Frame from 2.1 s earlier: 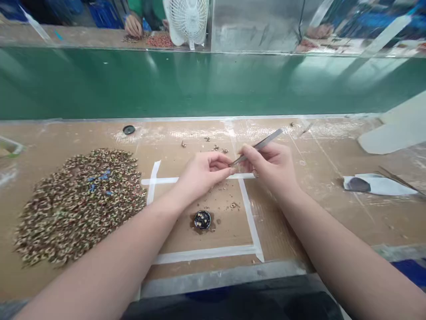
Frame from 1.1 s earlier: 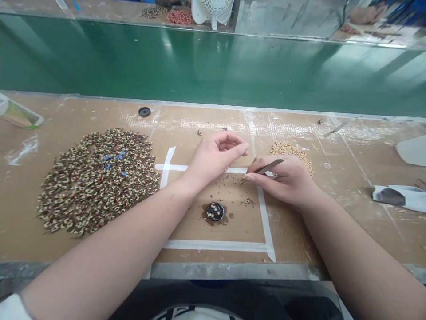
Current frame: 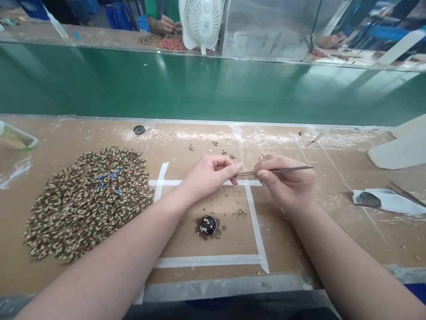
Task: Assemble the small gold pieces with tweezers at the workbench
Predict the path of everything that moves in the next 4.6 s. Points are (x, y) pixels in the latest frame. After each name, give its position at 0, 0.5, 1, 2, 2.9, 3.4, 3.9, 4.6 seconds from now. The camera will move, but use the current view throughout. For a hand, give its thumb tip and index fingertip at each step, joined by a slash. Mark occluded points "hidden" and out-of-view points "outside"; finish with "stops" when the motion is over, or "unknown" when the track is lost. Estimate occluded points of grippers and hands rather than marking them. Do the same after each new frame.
metal tweezers: (274, 171) (270, 165) (265, 165) (280, 165) (261, 148) (259, 146) (256, 147) (257, 153)
left hand: (246, 165)/(236, 178) (239, 158)/(231, 174) (233, 155)/(229, 169) (244, 161)/(238, 177) (232, 153)/(229, 167) (237, 153)/(229, 167) (234, 149)/(225, 166) (234, 156)/(222, 167)
right hand: (256, 172)/(255, 180) (257, 160)/(254, 166) (249, 160)/(245, 163) (264, 161)/(254, 171) (251, 142)/(242, 163) (256, 140)/(240, 163) (249, 141)/(237, 156) (237, 160)/(236, 170)

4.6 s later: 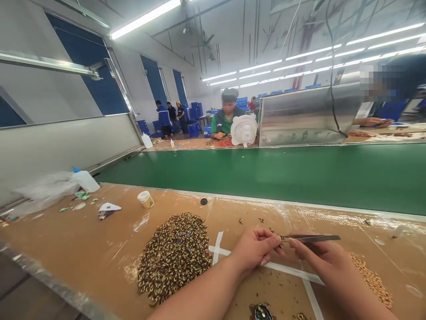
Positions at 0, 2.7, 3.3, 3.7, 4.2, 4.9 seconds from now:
left hand: (283, 237)/(275, 245) (286, 243)/(283, 253) (286, 243)/(278, 250) (287, 243)/(281, 250) (286, 236)/(284, 248) (283, 232)/(279, 248)

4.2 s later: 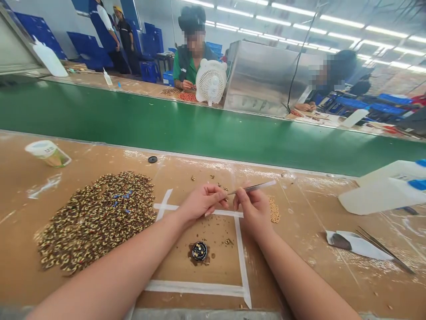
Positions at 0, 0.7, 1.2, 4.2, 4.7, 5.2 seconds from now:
metal tweezers: (251, 188) (250, 189) (250, 189) hidden hidden (226, 229)
left hand: (228, 190)/(224, 200) (227, 187)/(220, 201) (226, 187)/(221, 201) (224, 193)/(221, 189) (225, 192)/(222, 193) (225, 189)/(225, 194)

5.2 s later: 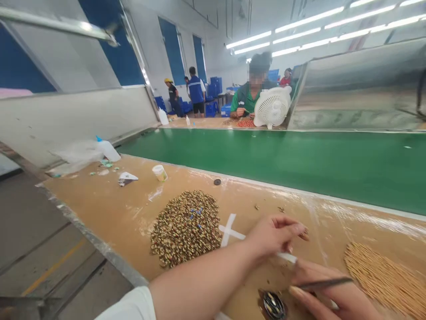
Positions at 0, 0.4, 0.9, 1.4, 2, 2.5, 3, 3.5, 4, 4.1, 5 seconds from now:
metal tweezers: (319, 285) (313, 289) (311, 298) (309, 299) (341, 241) (360, 233) (332, 297) (322, 283) (356, 237) (361, 237) (355, 233)
small gold piece: (306, 234) (306, 227) (315, 230) (317, 232) (318, 235) (315, 230) (303, 216) (289, 207) (301, 217) (305, 221) (309, 226)
left hand: (310, 227)/(307, 233) (305, 224)/(315, 226) (315, 233)/(315, 231) (314, 233)/(322, 233) (320, 234)/(312, 230) (316, 232)/(311, 228) (303, 221)/(301, 219) (292, 211)/(290, 209) (306, 221)/(303, 219) (306, 223)/(305, 220) (310, 229)/(308, 227)
right hand: (293, 279)/(291, 292) (289, 298)/(292, 307) (285, 308)/(289, 316) (285, 311)/(290, 319) (335, 235)/(340, 255) (340, 223)/(345, 245) (295, 293)/(293, 295) (296, 270)/(292, 269) (333, 228)/(335, 248) (334, 226)/(336, 248) (332, 224)/(331, 244)

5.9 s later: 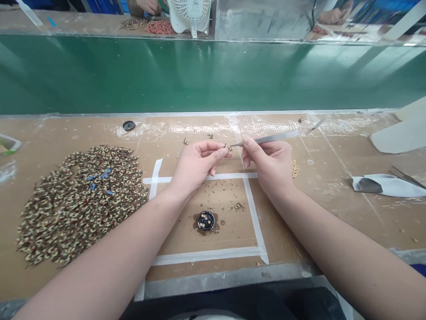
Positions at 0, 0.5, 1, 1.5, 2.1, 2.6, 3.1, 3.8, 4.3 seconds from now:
metal tweezers: (263, 140) (265, 142) (263, 138) (273, 182) (249, 141) (321, 147) (308, 213) (322, 200) (291, 178)
left hand: (229, 150)/(226, 150) (228, 149)/(224, 151) (227, 139)/(219, 133) (206, 128)/(213, 139) (187, 120)/(201, 135) (178, 119)/(199, 133) (122, 196)/(127, 196) (131, 195)/(134, 201) unknown
right hand: (243, 136)/(247, 162) (242, 138)/(247, 163) (247, 135)/(251, 162) (245, 163)/(234, 162) (231, 143)/(231, 157) (290, 144)/(284, 171) (282, 210)/(286, 234) (289, 189)/(282, 207) (273, 175)/(271, 180)

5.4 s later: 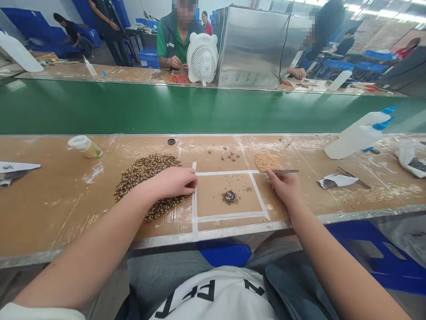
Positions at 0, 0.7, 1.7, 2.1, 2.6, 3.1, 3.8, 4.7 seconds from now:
metal tweezers: (280, 172) (257, 163) (261, 156) (261, 153) (274, 150) (283, 174) (234, 162) (253, 151)
left hand: (192, 189)/(190, 191) (229, 160)/(230, 159) (237, 156)/(235, 167) (234, 153)/(233, 163) (231, 155)/(229, 168) (232, 156)/(229, 169) (232, 151)/(222, 161) (237, 157)/(232, 169)
right hand: (267, 172)/(267, 178) (242, 161)/(240, 163) (246, 158)/(246, 163) (249, 155)/(248, 161) (262, 157)/(261, 162) (272, 175)/(269, 177) (223, 166)/(222, 160) (247, 151)/(241, 159)

